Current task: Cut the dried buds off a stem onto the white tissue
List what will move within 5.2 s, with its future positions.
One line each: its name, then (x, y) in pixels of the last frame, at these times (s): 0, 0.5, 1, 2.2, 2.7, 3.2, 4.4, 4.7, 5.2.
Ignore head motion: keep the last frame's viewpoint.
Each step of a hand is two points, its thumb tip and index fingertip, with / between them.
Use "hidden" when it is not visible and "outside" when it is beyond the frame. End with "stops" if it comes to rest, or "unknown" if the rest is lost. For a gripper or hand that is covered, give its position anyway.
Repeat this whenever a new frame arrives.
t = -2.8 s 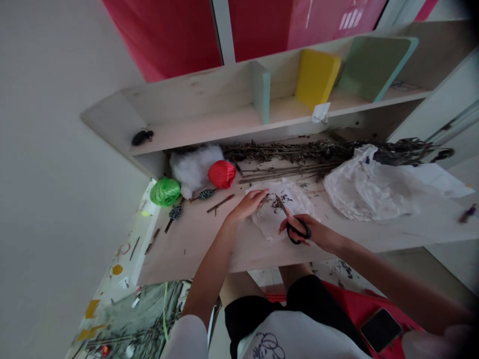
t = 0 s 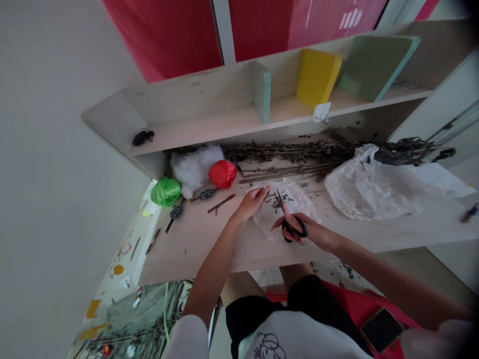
small dried stem with buds: (269, 190) (270, 191) (271, 190) (276, 196) stops
left hand: (271, 188)/(263, 200) (272, 188)/(264, 201) (271, 186)/(264, 199) (278, 192)/(271, 205) (277, 193)/(272, 206) (281, 196)/(278, 209) (281, 195)/(279, 207) stops

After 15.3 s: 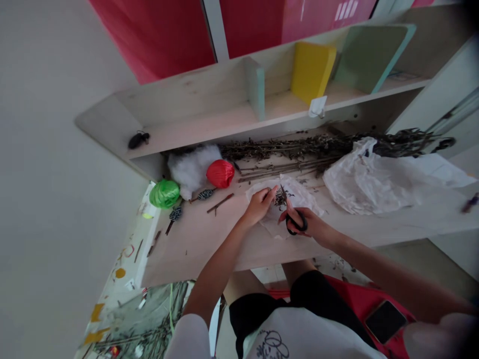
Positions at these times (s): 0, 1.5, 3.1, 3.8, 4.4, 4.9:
black-handled scissors: (292, 212) (290, 217) (305, 172) (301, 175) stops
small dried stem with buds: (275, 190) (276, 194) (256, 189) (260, 192) stops
left hand: (277, 188)/(273, 202) (278, 191)/(276, 201) (270, 186)/(263, 190) (274, 192)/(266, 194) (275, 187)/(270, 189) (277, 186)/(276, 188)
right hand: (283, 207)/(280, 223) (280, 211)/(276, 225) (304, 158)/(288, 183) (301, 162)/(286, 186) stops

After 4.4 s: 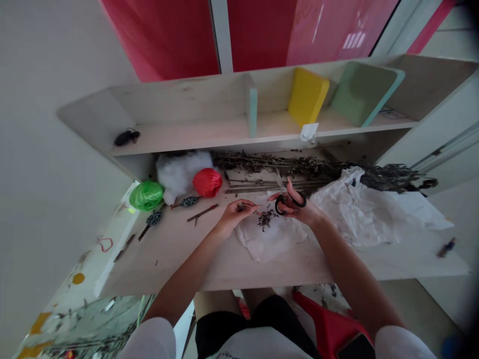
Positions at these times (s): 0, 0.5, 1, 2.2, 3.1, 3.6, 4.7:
black-handled scissors: (287, 196) (286, 197) (285, 197) (280, 220) stops
left hand: (259, 206)/(255, 206) (261, 206)/(260, 207) (260, 205)/(262, 207) (246, 198)/(246, 196) (245, 197)/(245, 198) (244, 194)/(239, 208) (247, 195)/(248, 205)
right hand: (287, 183)/(272, 202) (286, 183)/(271, 203) (284, 185)/(271, 204) (275, 223)/(276, 237) (274, 217)/(276, 231) (276, 217)/(278, 232) (273, 220)/(274, 234)

